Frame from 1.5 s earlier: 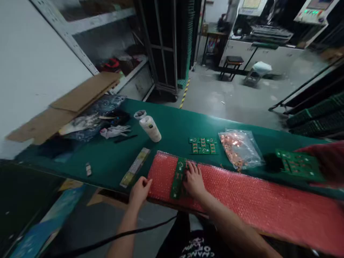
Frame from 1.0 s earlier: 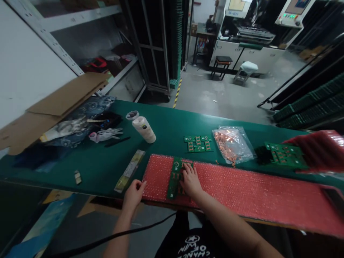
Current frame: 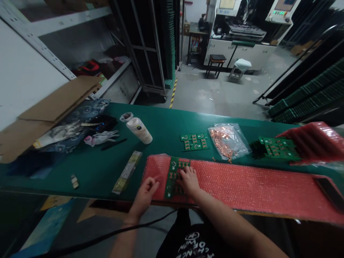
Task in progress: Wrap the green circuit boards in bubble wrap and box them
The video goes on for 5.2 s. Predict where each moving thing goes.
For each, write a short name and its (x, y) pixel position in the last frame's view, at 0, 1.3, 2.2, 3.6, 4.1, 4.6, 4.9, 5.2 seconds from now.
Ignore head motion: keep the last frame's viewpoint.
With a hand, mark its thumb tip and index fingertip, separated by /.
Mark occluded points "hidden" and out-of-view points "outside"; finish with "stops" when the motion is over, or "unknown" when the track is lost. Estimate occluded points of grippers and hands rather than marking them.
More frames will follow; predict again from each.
red bubble wrap sheet: (236, 187) (246, 183) (267, 190) (258, 183) (317, 183) stops
green circuit board: (195, 142) (196, 139) (181, 175) (206, 178) hidden hidden hidden hidden
green circuit board: (278, 148) (278, 148) (278, 148) (278, 148) (277, 143) (276, 140) (222, 150) (203, 173)
left hand: (160, 182)/(154, 189) (192, 149)/(196, 133) (186, 181)/(170, 174) (205, 187)/(204, 178) (276, 155)/(271, 135) (281, 153)/(279, 131) (232, 160)/(217, 145) (213, 181)/(196, 174)
right hand: (179, 181)/(179, 174) (184, 188)/(183, 178) (191, 186)/(187, 178) unknown

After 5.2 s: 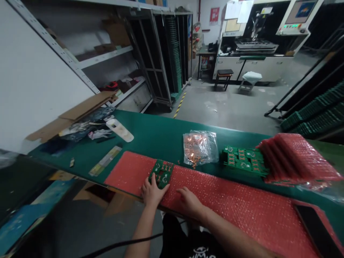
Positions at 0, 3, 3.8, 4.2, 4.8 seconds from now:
red bubble wrap sheet: (231, 206) (251, 207) (247, 210) (260, 212) (262, 209)
green circuit board: (243, 159) (181, 183) (179, 188) (196, 183) (200, 188)
left hand: (165, 185)/(151, 175) (188, 188)/(173, 177) unknown
right hand: (183, 202)/(176, 193) (186, 195)/(186, 184) (190, 202)/(190, 182) (202, 193)/(199, 185) unknown

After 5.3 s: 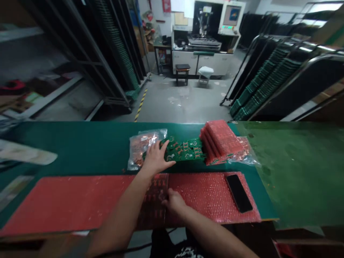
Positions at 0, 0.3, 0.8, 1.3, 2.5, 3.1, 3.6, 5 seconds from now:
red bubble wrap sheet: (196, 199) (200, 200) (201, 199) (200, 200) (203, 196) (213, 195) (215, 193) (178, 199)
green circuit board: (169, 150) (154, 197) (156, 198) (155, 201) (186, 198) hidden hidden hidden
left hand: (173, 164)/(167, 144) (161, 198)/(143, 190) (164, 194)/(147, 189) (148, 195)/(143, 192) (179, 190)/(175, 190) (208, 187)/(200, 187) (210, 186)/(205, 185) (168, 193)/(167, 191)
right hand: (164, 205)/(165, 196) (166, 205)/(166, 198) (167, 207)/(167, 200) (166, 205)/(167, 198) (192, 198)/(193, 193) (210, 187)/(206, 188) (222, 193)/(223, 189) (201, 191)/(204, 188)

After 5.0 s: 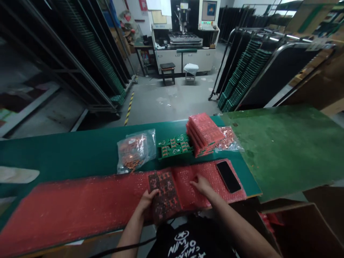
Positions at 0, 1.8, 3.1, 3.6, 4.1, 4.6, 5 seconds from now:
red bubble wrap sheet: (169, 193) (214, 179) (278, 170) (261, 160) (263, 167) (258, 170) (259, 171)
right hand: (191, 182)/(194, 179) (223, 179)/(224, 177) (287, 175)/(285, 174) (266, 168)/(269, 163) unknown

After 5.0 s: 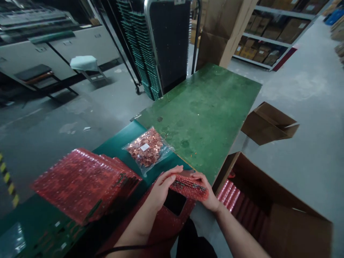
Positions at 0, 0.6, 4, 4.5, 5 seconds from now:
red bubble wrap sheet: (188, 186) (188, 185) hidden (130, 179) (130, 179)
sealed bag of copper parts: (146, 149) (146, 149) (20, 229) (30, 228) (30, 228)
red bubble wrap sheet: (159, 229) (159, 229) (159, 229) (159, 229) outside
left hand: (175, 176)/(181, 171) (167, 174)/(179, 169) outside unknown

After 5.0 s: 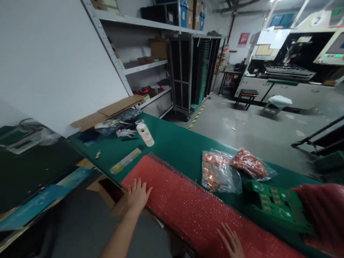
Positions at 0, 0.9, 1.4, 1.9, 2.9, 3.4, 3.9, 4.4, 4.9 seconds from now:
green circuit board: (277, 204) (277, 204) (277, 204) (277, 204) (284, 203) outside outside stops
red bubble wrap sheet: (191, 214) (194, 209) (216, 219) (216, 219) (216, 219) (216, 219) (217, 214) (217, 219) (214, 218)
left hand: (151, 187)/(145, 182) (126, 165)/(123, 168) unknown

